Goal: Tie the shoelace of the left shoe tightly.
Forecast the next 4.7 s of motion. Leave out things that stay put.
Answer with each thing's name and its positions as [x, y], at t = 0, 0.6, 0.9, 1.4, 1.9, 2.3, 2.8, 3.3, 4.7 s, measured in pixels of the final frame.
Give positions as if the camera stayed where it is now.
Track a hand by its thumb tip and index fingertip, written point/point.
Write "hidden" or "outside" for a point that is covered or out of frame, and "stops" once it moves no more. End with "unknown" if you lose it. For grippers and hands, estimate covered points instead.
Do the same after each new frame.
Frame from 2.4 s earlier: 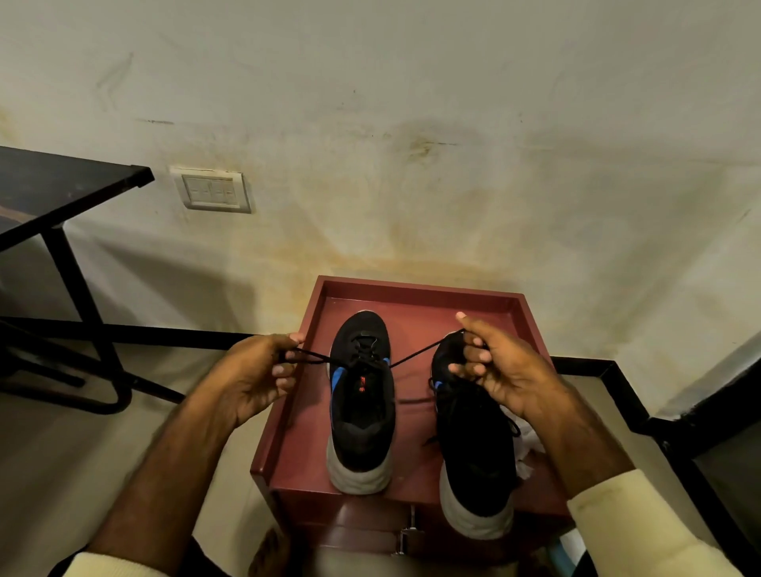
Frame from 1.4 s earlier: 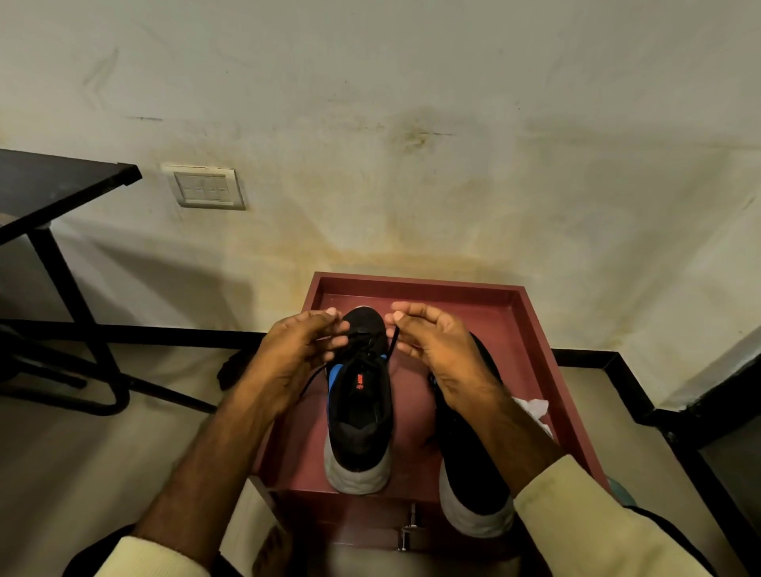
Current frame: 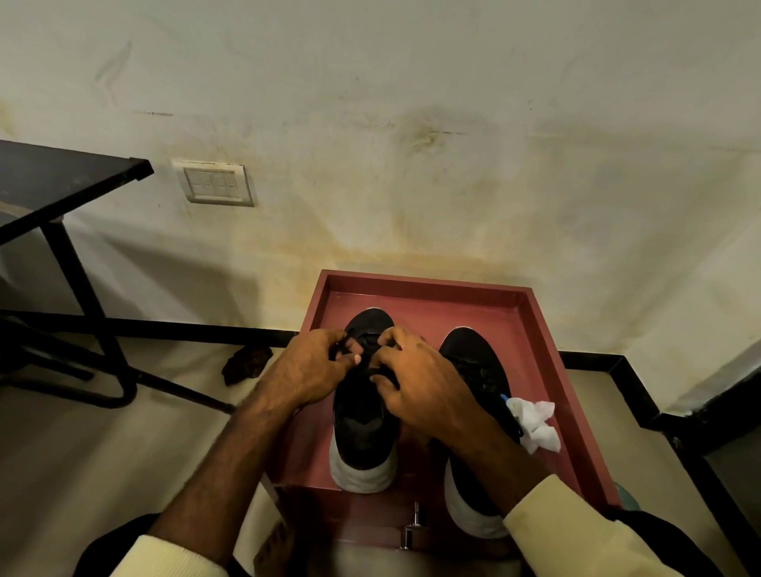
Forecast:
black sneaker with white sole: [365, 401] [371, 404] [376, 407] stops
black shoelace: [365, 356] [375, 356] [377, 362] [382, 354] [388, 350] [387, 354] [386, 358] [384, 350] [380, 369]
left hand: [356, 352]/[356, 353] [356, 352]/[360, 352] [377, 371]/[369, 353] [373, 333]/[373, 348] [397, 340]/[400, 326] [392, 347]/[389, 340] [391, 348]/[378, 347] [367, 339]/[363, 345] [357, 382]/[350, 365]
right hand: [374, 374]/[375, 365] [389, 355]/[389, 357] [385, 364]/[385, 360] [411, 345]/[416, 329] [393, 339]/[395, 329] [391, 353]/[391, 313] [382, 367]/[380, 356] [436, 332]/[422, 328] [411, 381]/[406, 360]

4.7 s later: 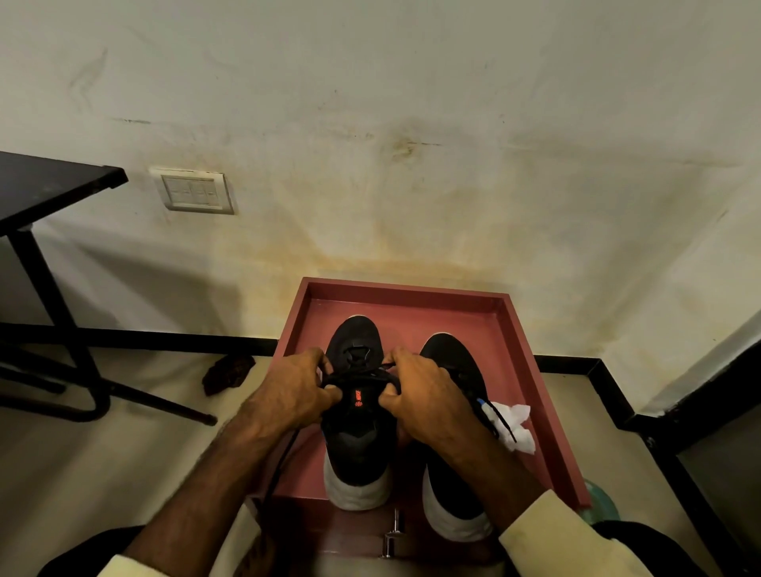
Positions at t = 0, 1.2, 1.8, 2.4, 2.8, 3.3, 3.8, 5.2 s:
left hand: [335, 389]/[328, 373] [337, 390]/[354, 347] [368, 372]/[366, 363] [374, 377]/[356, 374] [332, 370]/[325, 392] [354, 361]/[327, 378] [348, 382]/[340, 358] [363, 352]/[362, 380]
right hand: [389, 388]/[385, 367] [363, 383]/[362, 378] [372, 374]/[373, 372] [416, 351]/[410, 342] [395, 356]/[400, 367] [364, 376]/[375, 375] [385, 384]/[381, 364] [407, 377]/[369, 373]

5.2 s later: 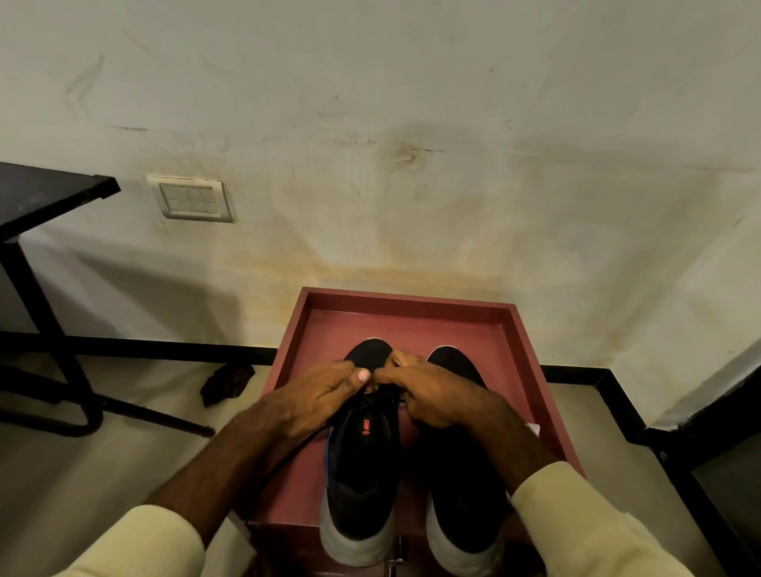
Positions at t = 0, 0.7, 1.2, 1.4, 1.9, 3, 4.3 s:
black shoelace: [370, 389] [370, 390] [372, 390] [371, 392] [365, 395] [369, 409] [370, 409]
left hand: [364, 370]/[363, 398] [359, 372]/[373, 391] [363, 375]/[369, 397] [362, 374]/[365, 394] [349, 394]/[357, 385] [348, 454]/[355, 422] [377, 418]/[362, 399]
right hand: [411, 394]/[370, 390] [403, 399]/[385, 400] [409, 398]/[387, 402] [408, 399]/[381, 401] [405, 395]/[381, 395] [378, 424]/[385, 420] [376, 410]/[386, 411]

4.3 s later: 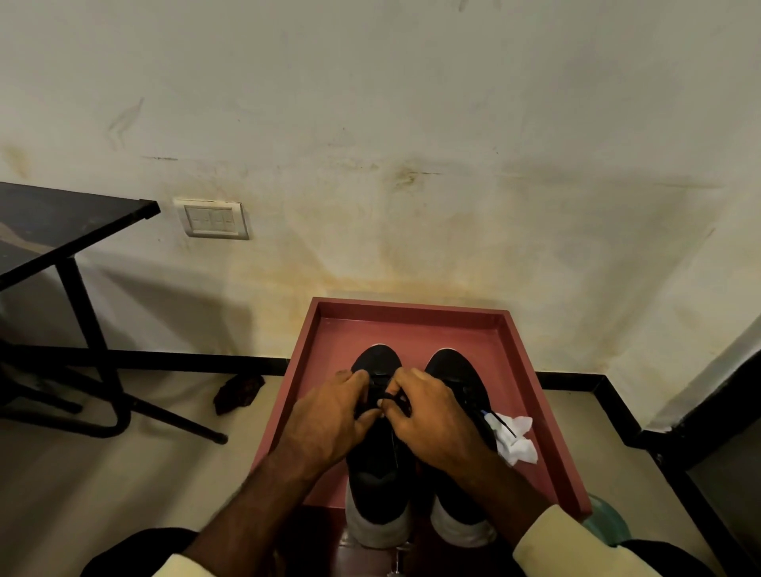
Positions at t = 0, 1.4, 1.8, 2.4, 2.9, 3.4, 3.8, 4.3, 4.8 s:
black shoelace: [377, 399] [386, 397] [378, 391] [374, 386] [380, 384] [378, 390] [377, 391] [376, 389] [377, 381]
left hand: [384, 406]/[370, 390] [383, 398]/[368, 392] [336, 364]/[324, 386] [347, 373]/[348, 377] [359, 374]/[352, 369] [309, 378]/[309, 367] [313, 374]/[317, 365] [346, 374]/[347, 367] [375, 409]/[358, 359]
right hand: [382, 399]/[391, 399] [394, 419]/[398, 405] [422, 370]/[417, 375] [400, 370]/[400, 376] [411, 347]/[407, 338] [431, 367]/[426, 359] [429, 357]/[425, 351] [403, 362]/[393, 353] [388, 408]/[392, 371]

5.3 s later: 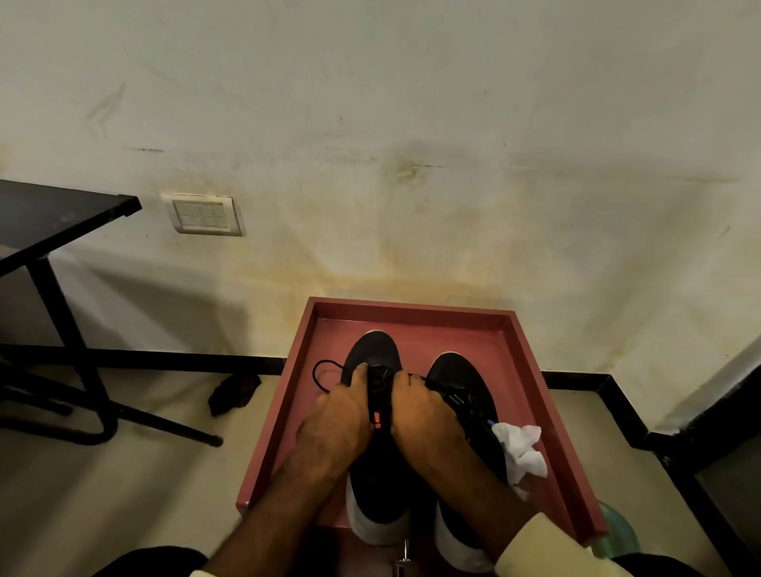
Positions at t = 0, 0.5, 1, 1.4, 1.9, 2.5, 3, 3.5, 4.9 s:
black sneaker with white sole: [378, 438] [379, 454] stops
black shoelace: [378, 387] [383, 392] [376, 394] [380, 404] [391, 394] [392, 391] [391, 390] [394, 391] [383, 399]
left hand: [367, 411]/[362, 363] [373, 382]/[372, 380] [339, 370]/[346, 358] [324, 391]/[329, 378] [360, 376]/[376, 369] [387, 387]/[394, 374] [394, 389]/[389, 378] [397, 387]/[389, 384] [345, 390]/[333, 410]
right hand: [395, 406]/[398, 383] [403, 390]/[407, 383] [398, 386]/[400, 393] [436, 377]/[424, 370] [423, 365]/[414, 362] [397, 382]/[401, 376] [396, 384]/[396, 375] [391, 397]/[396, 370] [426, 388]/[426, 391]

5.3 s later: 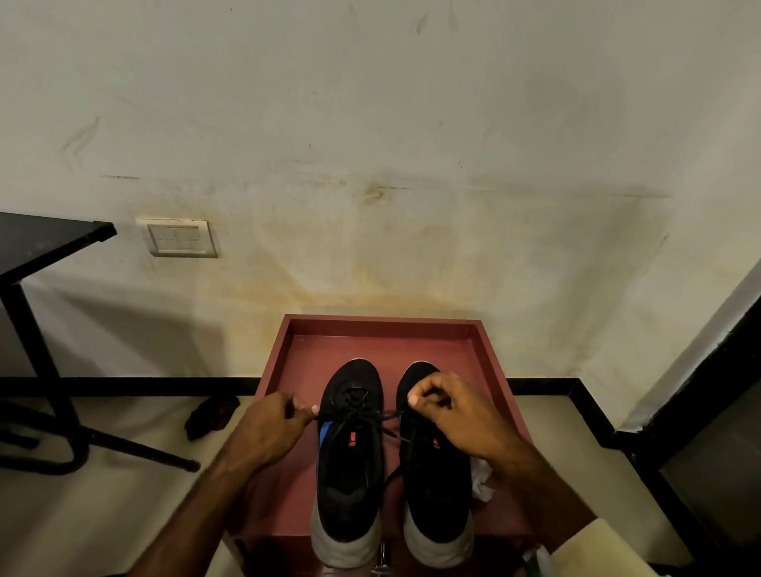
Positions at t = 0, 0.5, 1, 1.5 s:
black sneaker with white sole: [434, 464] [432, 463] [417, 461] [418, 456]
left hand: [318, 400]/[303, 415] [350, 461]/[352, 388] [358, 434]/[356, 382] [355, 421]/[357, 378]
right hand: [412, 394]/[411, 397] [436, 476]/[435, 396] [424, 452]/[416, 397] [421, 447]/[418, 391]

